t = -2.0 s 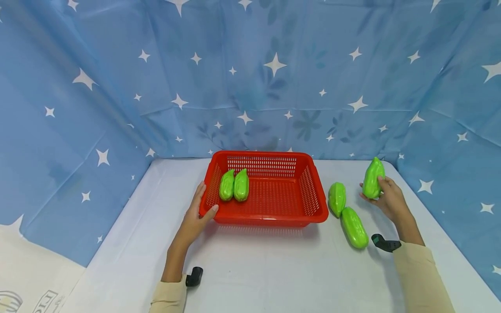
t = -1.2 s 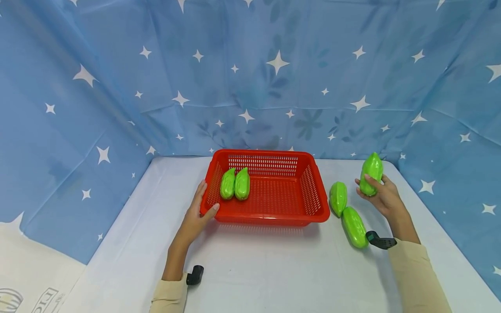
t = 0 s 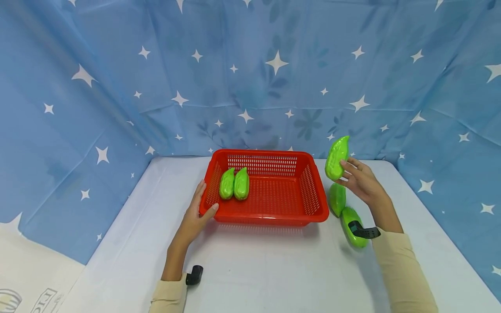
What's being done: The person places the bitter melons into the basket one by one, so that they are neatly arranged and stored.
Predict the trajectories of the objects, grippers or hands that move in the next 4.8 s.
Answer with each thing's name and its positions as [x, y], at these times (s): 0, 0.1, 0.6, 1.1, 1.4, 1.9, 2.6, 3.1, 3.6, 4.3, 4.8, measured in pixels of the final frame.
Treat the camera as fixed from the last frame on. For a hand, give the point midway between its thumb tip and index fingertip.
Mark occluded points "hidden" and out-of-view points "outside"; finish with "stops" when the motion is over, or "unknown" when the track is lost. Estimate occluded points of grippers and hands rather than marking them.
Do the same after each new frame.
green bitter melon: [337, 159] [331, 158] [301, 156] [286, 158] [277, 160] [268, 170] [260, 183] stops
right hand: [345, 160] [340, 159] [310, 156] [294, 159] [283, 160] [274, 171] [267, 183] stops

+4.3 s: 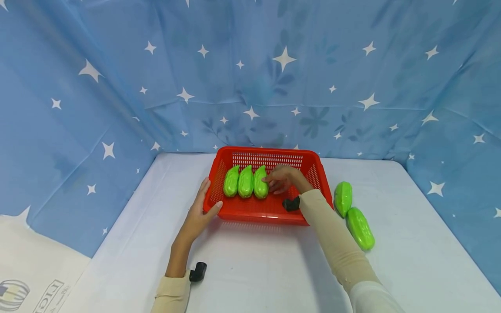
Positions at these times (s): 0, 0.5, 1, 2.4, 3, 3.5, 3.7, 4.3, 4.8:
right hand: [269, 182] [269, 182] [270, 184] [289, 166] [338, 150] [362, 175] [362, 186] [363, 210] [362, 217]

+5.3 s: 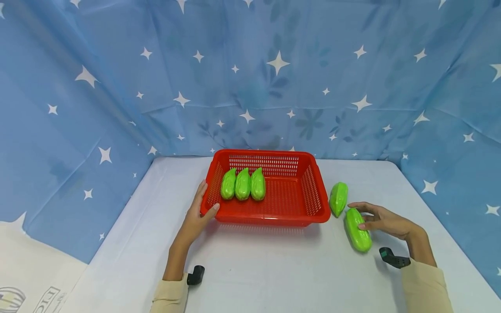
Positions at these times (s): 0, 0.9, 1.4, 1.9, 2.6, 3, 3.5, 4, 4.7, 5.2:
green bitter melon: [358, 230] [362, 223] [367, 210] [368, 203] [363, 195] [361, 191] [355, 180] [336, 168] [295, 166] [282, 173]
right hand: [359, 217] [366, 209] [371, 199] [370, 188] [375, 180] [372, 178] [364, 172] [343, 159] [300, 158] [285, 168]

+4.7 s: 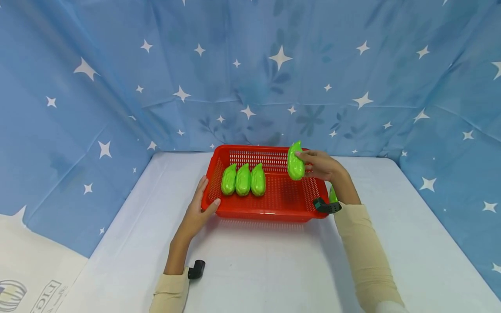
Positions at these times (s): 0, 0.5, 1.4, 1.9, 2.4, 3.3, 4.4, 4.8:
green bitter melon: [296, 163] [283, 170] [273, 183] stops
right hand: [301, 154] [285, 164] [276, 176] [276, 176] [278, 177] [277, 177] [282, 175] [287, 165]

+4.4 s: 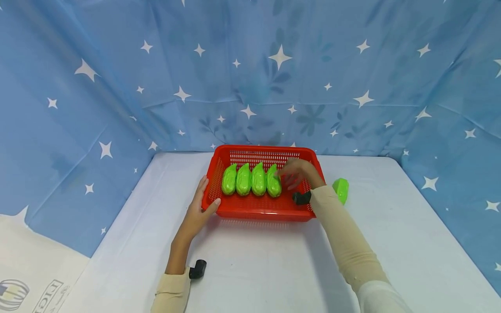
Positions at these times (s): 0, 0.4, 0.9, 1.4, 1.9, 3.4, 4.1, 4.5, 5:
green bitter melon: [341, 190] [341, 190] [341, 190] [341, 190] [341, 190] [342, 195] [347, 188] [358, 178] [358, 169]
right hand: [282, 175] [287, 165] [319, 147] [356, 165] [359, 180] [350, 194] [359, 189] [369, 179] [368, 171]

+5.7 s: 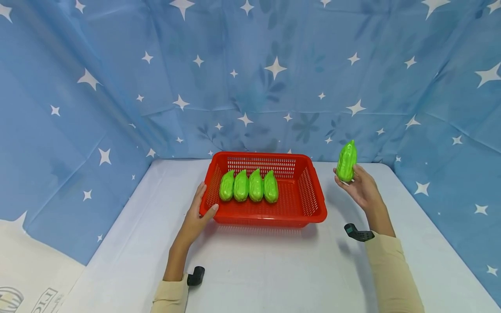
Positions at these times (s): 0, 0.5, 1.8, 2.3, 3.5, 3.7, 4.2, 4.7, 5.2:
green bitter melon: [347, 162] [343, 159] [304, 162] [293, 169] [285, 186] stops
right hand: [355, 162] [345, 160] [312, 161] [299, 169] [288, 184] [287, 185] [287, 188] stops

